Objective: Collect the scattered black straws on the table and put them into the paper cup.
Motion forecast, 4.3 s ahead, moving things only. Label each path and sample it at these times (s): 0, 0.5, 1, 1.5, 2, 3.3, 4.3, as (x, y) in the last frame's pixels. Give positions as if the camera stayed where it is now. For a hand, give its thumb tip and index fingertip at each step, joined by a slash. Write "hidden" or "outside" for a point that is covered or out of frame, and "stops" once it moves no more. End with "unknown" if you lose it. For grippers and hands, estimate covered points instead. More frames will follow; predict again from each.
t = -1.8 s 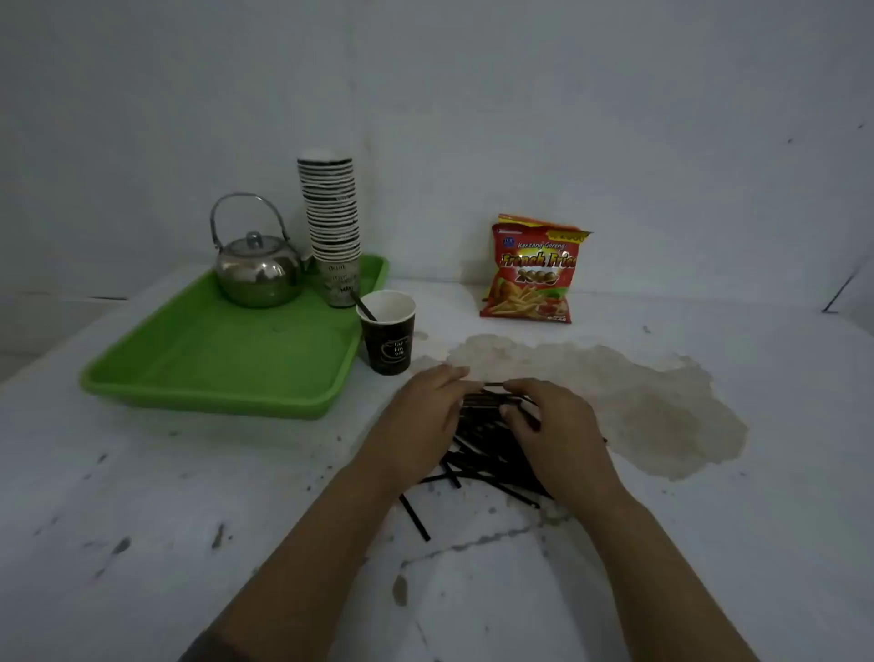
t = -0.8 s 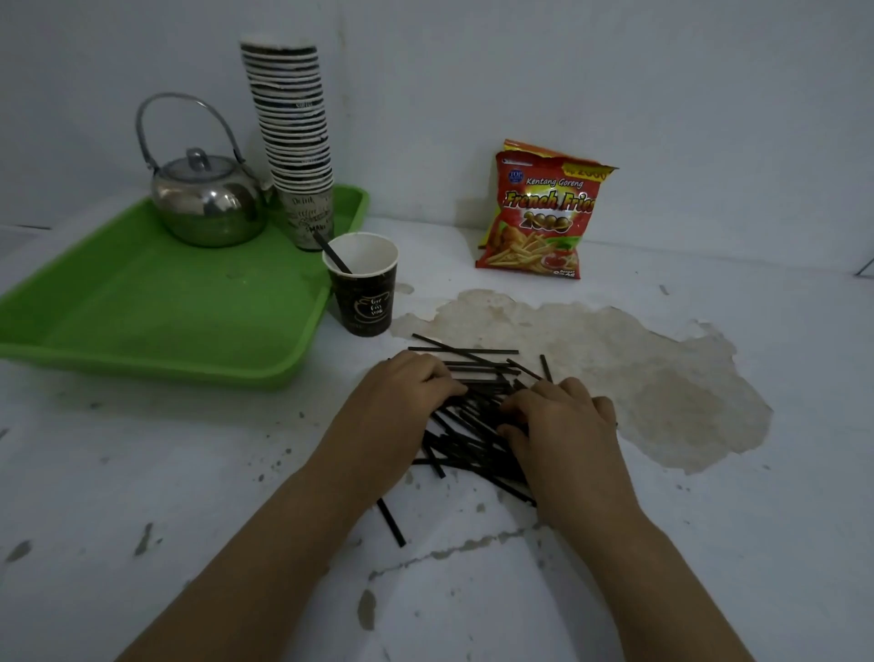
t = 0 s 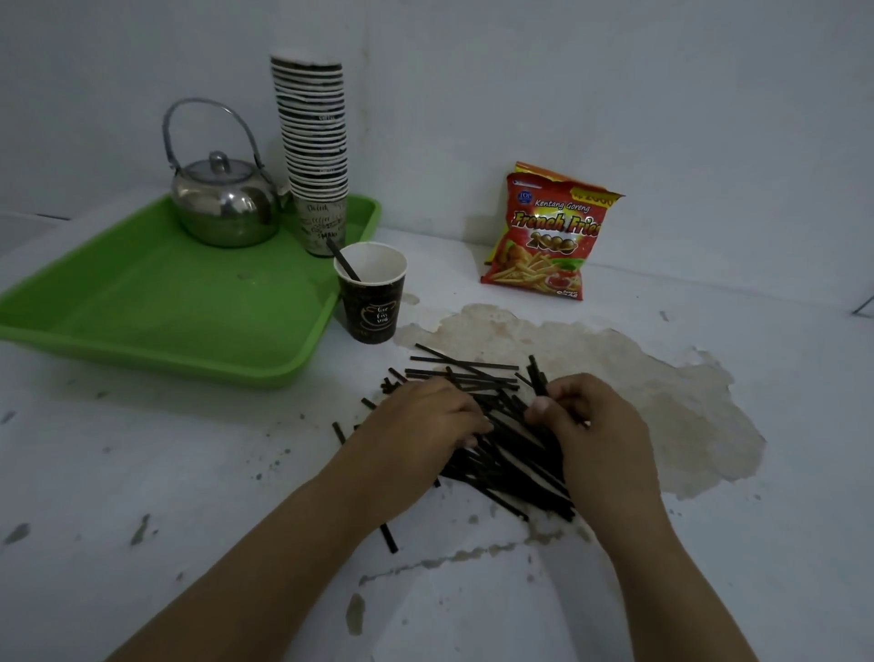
bunch of black straws: (542, 396) (568, 382) (557, 384) (531, 389) (508, 382) hidden hidden
bunch of black straws: hidden hidden hidden (443, 345) (418, 356) hidden hidden
left hand: (463, 441)/(488, 426) (456, 451)/(484, 446) (447, 436)/(484, 427) (446, 353)/(446, 290) (428, 346)/(436, 284) (388, 312)/(408, 290) (394, 545)/(408, 525)
right hand: (534, 395)/(534, 402) (564, 365)/(608, 310) (555, 375)/(587, 326) (522, 387)/(545, 344) (502, 375)/(520, 332) (441, 311)/(426, 292) (453, 460)/(453, 440)

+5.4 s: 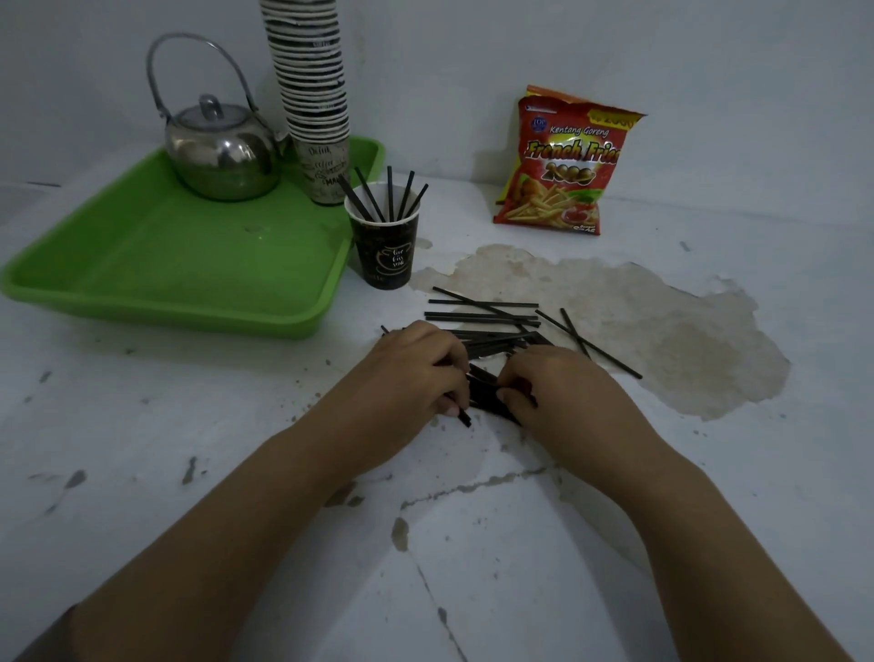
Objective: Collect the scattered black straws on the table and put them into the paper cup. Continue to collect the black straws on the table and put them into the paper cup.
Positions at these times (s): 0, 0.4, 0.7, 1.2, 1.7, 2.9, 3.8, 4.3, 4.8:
bunch of black straws: (434, 384) (438, 360) (428, 352) (431, 327) (419, 332) (392, 287) (376, 190) hidden hidden
bunch of black straws: hidden hidden hidden (485, 395) (533, 328) (520, 282) (402, 190) hidden hidden
left hand: (457, 408)/(464, 401) (464, 369)/(468, 374) (459, 357)/(480, 338) (452, 322)/(449, 253) (439, 302)/(444, 255) (401, 253)/(396, 219) (374, 158)/(384, 139) (468, 292)/(494, 273) (522, 383)/(524, 378)
right hand: (499, 379)/(496, 386) (554, 395)/(547, 404) (527, 391)/(533, 378) (470, 382)/(463, 370) (519, 319)/(520, 308) (502, 286)/(534, 213) (405, 168)/(411, 121) (513, 304)/(497, 283) (535, 365)/(541, 366)

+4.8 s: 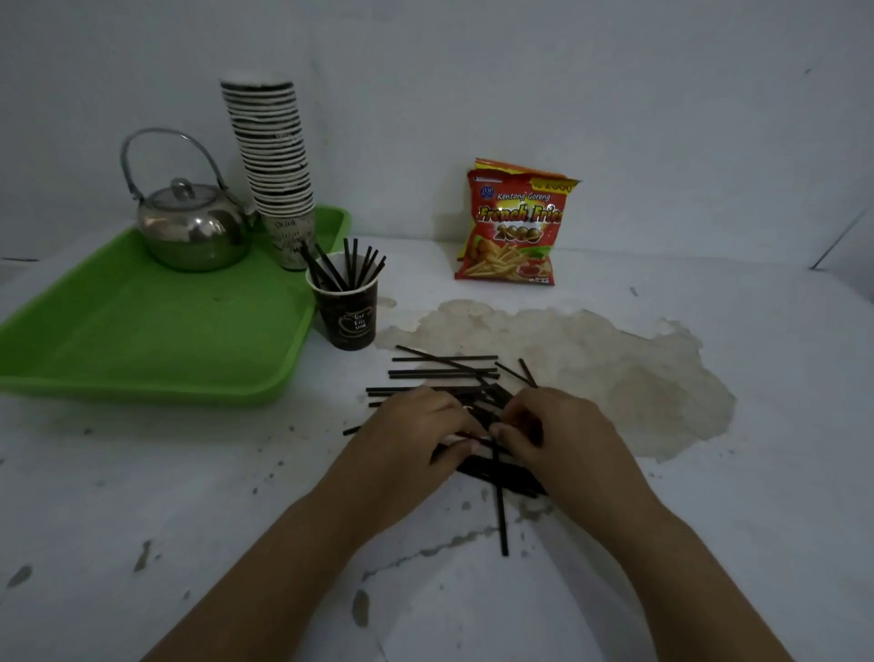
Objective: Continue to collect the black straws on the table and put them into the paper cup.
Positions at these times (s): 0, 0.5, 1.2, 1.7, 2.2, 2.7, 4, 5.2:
bunch of black straws: hidden hidden (505, 453) (532, 392) (549, 367) (551, 368) (500, 401) (375, 199)
bunch of black straws: hidden hidden hidden (494, 479) (491, 482) (484, 412) (460, 400) (284, 208)
left hand: (479, 440)/(482, 433) (478, 458)/(487, 448) (473, 443)/(479, 435) (513, 492)/(523, 447) (510, 484)/(526, 477) (477, 406)/(494, 383) (465, 400)/(475, 371) (295, 203)/(212, 120)
right hand: (492, 420)/(498, 420) (478, 455)/(485, 421) (493, 447)/(505, 457) (532, 392)/(521, 374) (536, 381)/(578, 291) (533, 379)/(581, 287) (487, 405)/(507, 335) (372, 200)/(400, 120)

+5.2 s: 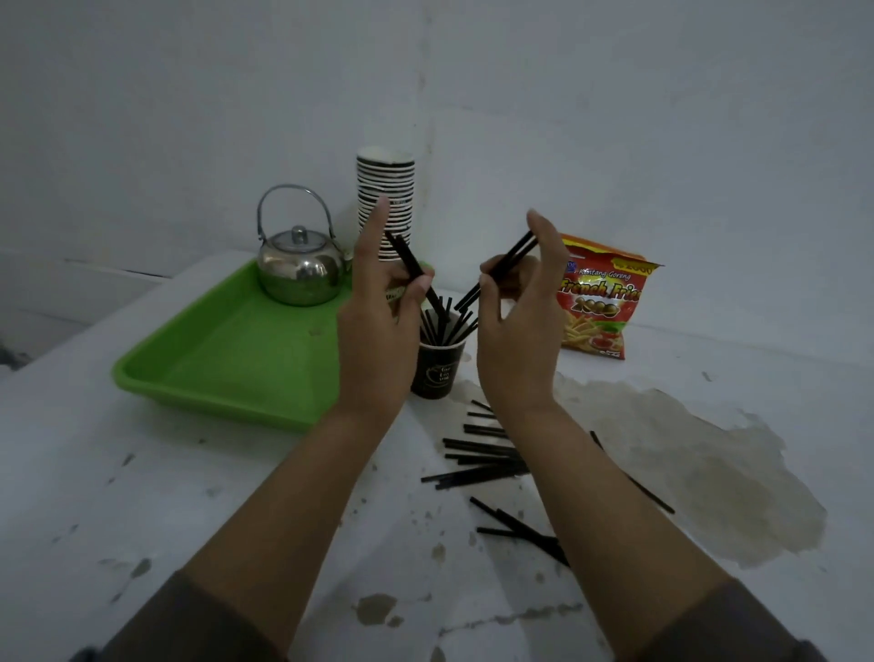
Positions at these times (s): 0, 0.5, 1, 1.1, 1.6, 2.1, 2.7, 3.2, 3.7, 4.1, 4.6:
bunch of black straws: (494, 274) (442, 320) hidden hidden hidden hidden hidden hidden hidden hidden hidden
bunch of black straws: (417, 274) (434, 313) hidden hidden hidden hidden hidden hidden hidden hidden hidden
bunch of black straws: (526, 532) (526, 532) (526, 532) (526, 532) (526, 532) (530, 538) (522, 522) (547, 499) (625, 461) (603, 479) (598, 481)
bunch of black straws: hidden hidden hidden hidden hidden hidden hidden hidden (519, 477) (511, 480) (493, 448)
left hand: (424, 270)/(378, 202) (431, 306)/(437, 266) (481, 340)/(493, 308) (507, 382)/(522, 355) (545, 495)/(557, 480) (503, 467)/(522, 453) (468, 460)/(503, 442) (485, 452)/(507, 441) (510, 482)/(519, 478) (513, 469)/(523, 459) (477, 450)/(490, 446)
right hand: (489, 274)/(531, 214) (459, 319)/(445, 312) (517, 366)/(503, 338) (539, 401)/(519, 379) (590, 490)/(580, 473) (525, 536)/(520, 504) (548, 515)/(517, 492) (571, 508)/(556, 497) (634, 455)/(617, 445) (626, 454)/(613, 435) (620, 455)/(593, 450)

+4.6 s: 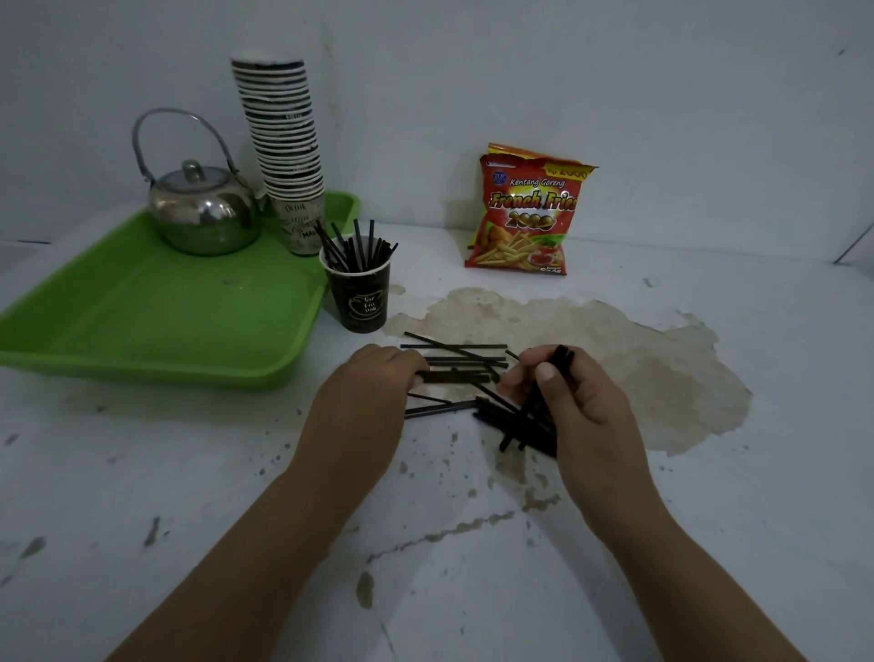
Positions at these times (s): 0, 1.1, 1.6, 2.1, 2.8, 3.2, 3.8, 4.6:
bunch of black straws: (537, 396) (525, 400) (521, 400) (508, 377) (387, 200) hidden hidden hidden
bunch of black straws: (423, 377) (467, 375) (478, 385) (452, 353) (329, 178) hidden hidden hidden
left hand: (407, 381)/(420, 374) (480, 390)/(452, 291) (489, 400)/(486, 318) (461, 358)/(478, 345) (341, 168)/(309, 59) (349, 191)/(343, 136) (477, 377)/(500, 366) (379, 379)/(410, 362)
right hand: (541, 363)/(513, 361) (515, 371)/(508, 377) (516, 375)/(504, 375) (503, 349)/(491, 350) (377, 154)/(375, 173) (392, 160)/(396, 153) (509, 394)/(499, 373) (496, 413)/(481, 391)

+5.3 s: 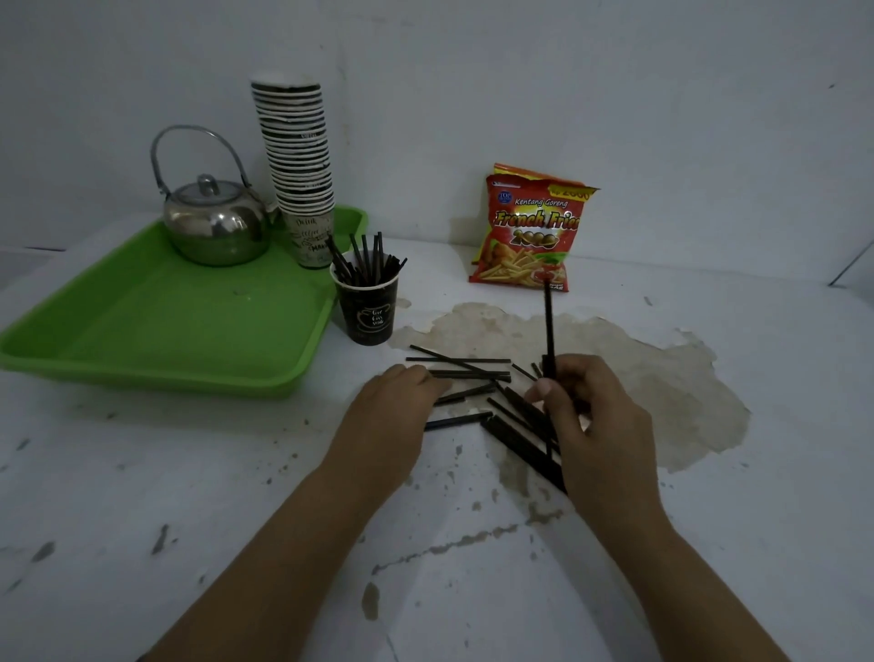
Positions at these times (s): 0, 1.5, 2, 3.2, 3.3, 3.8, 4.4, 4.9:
bunch of black straws: (549, 375) (517, 413) (521, 412) (499, 381) (477, 338) (389, 216) hidden hidden
bunch of black straws: (440, 400) (429, 395) (472, 362) (444, 347) (421, 304) (355, 209) (365, 260) hidden
left hand: (415, 399)/(450, 367) (418, 395)/(442, 379) (475, 371)/(496, 346) (454, 332)/(468, 322) (428, 292)/(442, 279) (366, 188)/(369, 179) (354, 237)/(365, 219) (481, 349)/(507, 334)
right hand: (539, 376)/(537, 368) (527, 388)/(516, 356) (517, 389)/(504, 379) (488, 365)/(481, 369) (465, 321)/(460, 320) (380, 183)/(384, 183) (433, 226)/(432, 215) (529, 357)/(517, 345)

